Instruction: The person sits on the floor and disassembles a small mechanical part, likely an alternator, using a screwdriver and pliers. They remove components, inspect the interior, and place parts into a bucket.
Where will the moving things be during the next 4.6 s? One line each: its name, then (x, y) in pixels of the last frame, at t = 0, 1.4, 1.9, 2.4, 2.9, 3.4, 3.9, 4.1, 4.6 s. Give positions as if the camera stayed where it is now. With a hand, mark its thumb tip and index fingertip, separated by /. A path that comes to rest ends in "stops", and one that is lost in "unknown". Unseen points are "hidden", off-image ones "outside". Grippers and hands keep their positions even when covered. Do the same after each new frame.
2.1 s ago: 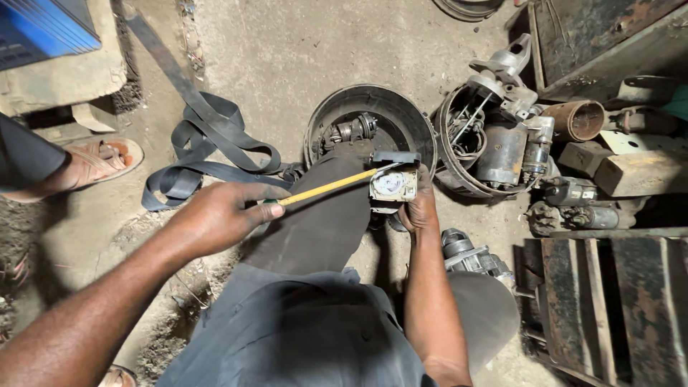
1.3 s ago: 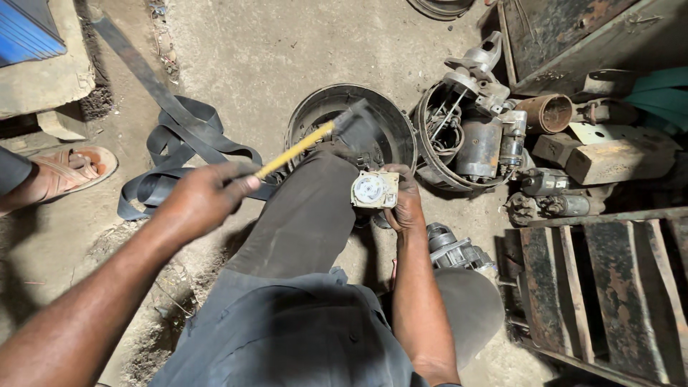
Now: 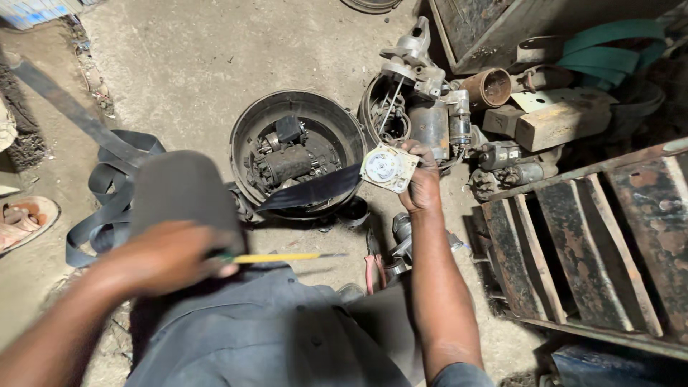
yellow screwdriver with green handle: (269, 258) (341, 278) (341, 278) (341, 278) (341, 278) (341, 278) hidden hidden hidden
seat belt retractor with white face and grey strap: (388, 169) (349, 148) (324, 156) (328, 174) (316, 194) (321, 178) (335, 208) (331, 209) (322, 202)
left hand: (229, 272)/(228, 257) (287, 336)/(282, 334) (289, 309)/(281, 305) (300, 214)/(313, 167) (304, 234)/(290, 200) (293, 196)/(291, 185) (306, 209)/(303, 199) (302, 206)/(301, 205) (293, 209)/(291, 205)
right hand: (399, 162)/(414, 151) (358, 141)/(366, 131) (332, 148)/(340, 135) (336, 166)/(345, 150) (324, 181)/(334, 167) (339, 160)/(318, 142) (356, 159)/(321, 165) (347, 162)/(317, 170) (329, 159)/(315, 175)

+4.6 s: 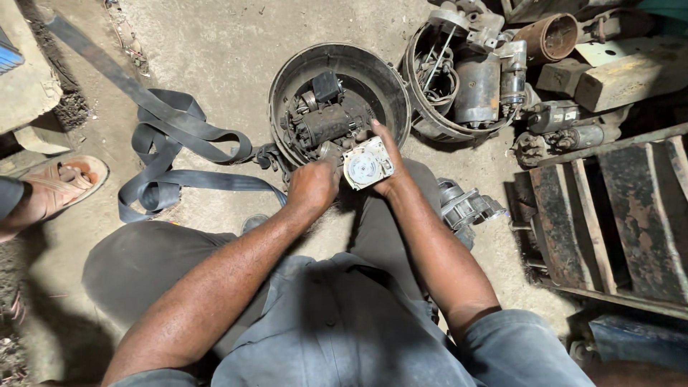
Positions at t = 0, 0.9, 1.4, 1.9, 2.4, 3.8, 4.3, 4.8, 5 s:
seat belt retractor with white face and grey strap: (367, 164) (365, 163) (360, 162) (306, 151) (248, 142) (314, 154) (323, 160) (339, 166) (337, 168)
small black plastic cover: (325, 86) (325, 86) (325, 86) (325, 86) (328, 86) (456, 244) stops
left hand: (337, 172)/(334, 168) (336, 177)/(335, 168) (362, 190)/(332, 149) (324, 176)/(284, 131) (276, 166)/(227, 132) (327, 190)/(299, 120) (332, 193)/(295, 139) (343, 201)/(310, 138) (340, 202)/(311, 138)
right hand: (376, 118)/(360, 136) (382, 118)/(364, 136) (381, 119)/(362, 136) (343, 95)/(338, 100) (328, 82)/(335, 90) (343, 154)/(333, 143) (333, 171)/(314, 154) (332, 167)/(324, 151) (343, 188)/(323, 155)

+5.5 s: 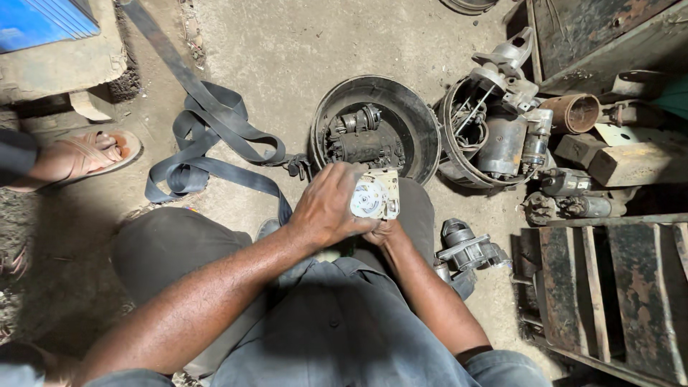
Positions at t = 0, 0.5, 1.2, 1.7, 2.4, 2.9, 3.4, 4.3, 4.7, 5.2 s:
seat belt retractor with white face and grey strap: (374, 196) (368, 184) (357, 178) (362, 181) (363, 183) (361, 185) (356, 185) (349, 214) (353, 208) (337, 217)
left hand: (374, 225)/(359, 167) (372, 215)/(352, 157) (366, 203)/(335, 160) (365, 211)/(344, 155) (358, 213)/(347, 155) (358, 216)/(344, 158) (355, 216)/(336, 157) (341, 247)/(345, 177) (340, 246)/(323, 186) (333, 259)/(306, 194)
right hand: (371, 221)/(357, 181) (363, 197)/(355, 175) (351, 188)/(336, 178) (396, 184)/(388, 172) (370, 201)/(377, 178) (371, 200)/(377, 181) (362, 208)/(374, 172) (346, 229)/(359, 181) (349, 215)/(372, 185) (343, 228)/(353, 195)

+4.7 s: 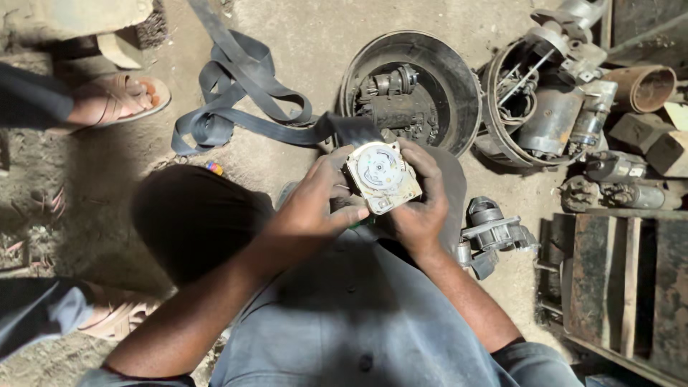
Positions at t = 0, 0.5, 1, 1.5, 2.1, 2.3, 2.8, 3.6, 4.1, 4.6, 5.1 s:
seat belt retractor with white face and grey strap: (383, 176) (364, 184) (393, 250) (412, 266) (409, 268) (410, 271) (410, 281) (405, 291) (407, 289) (410, 274) (394, 252)
left hand: (366, 215)/(352, 150) (357, 227)/(333, 157) (348, 268)/(356, 224) (367, 252)/(371, 243) (356, 254)/(364, 250) (354, 256)/(364, 250) (365, 258)/(379, 250) (341, 272)/(347, 269) (342, 266)/(352, 260) (364, 247)/(362, 237) (354, 246)/(358, 229)
right hand: (378, 184)/(405, 153) (369, 196)/(384, 162) (404, 267)/(401, 207) (466, 266)/(405, 222) (448, 237)/(401, 228) (457, 235)/(401, 232) (456, 246)/(403, 240) (441, 256)/(396, 254) (445, 253)/(399, 250) (456, 241)/(410, 229) (440, 222)/(400, 210)

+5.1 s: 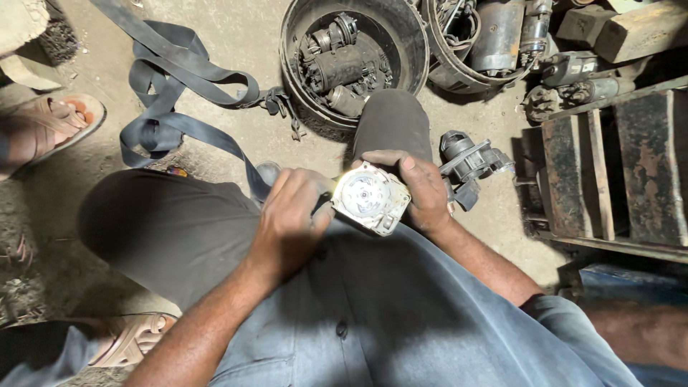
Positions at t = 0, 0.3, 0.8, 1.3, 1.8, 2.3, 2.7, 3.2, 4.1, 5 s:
seat belt retractor with white face and grey strap: (370, 198) (358, 186) (346, 188) (347, 186) (347, 186) (341, 184) stops
left hand: (329, 202)/(328, 184) (340, 210)/(327, 173) (342, 199)/(314, 168) (339, 196)/(307, 151) (341, 195)/(303, 147) (339, 200)/(296, 144) (338, 196)/(296, 142) (335, 197)/(296, 140) (343, 196)/(295, 144) (348, 192)/(295, 146)
right hand: (405, 156)/(367, 157) (399, 153)/(365, 147) (388, 159)/(354, 145) (392, 163)/(358, 147) (392, 166)/(360, 147) (386, 164)/(356, 145) (387, 167)/(358, 145) (381, 163)/(357, 142) (382, 168)/(360, 144) (382, 173)/(359, 146)

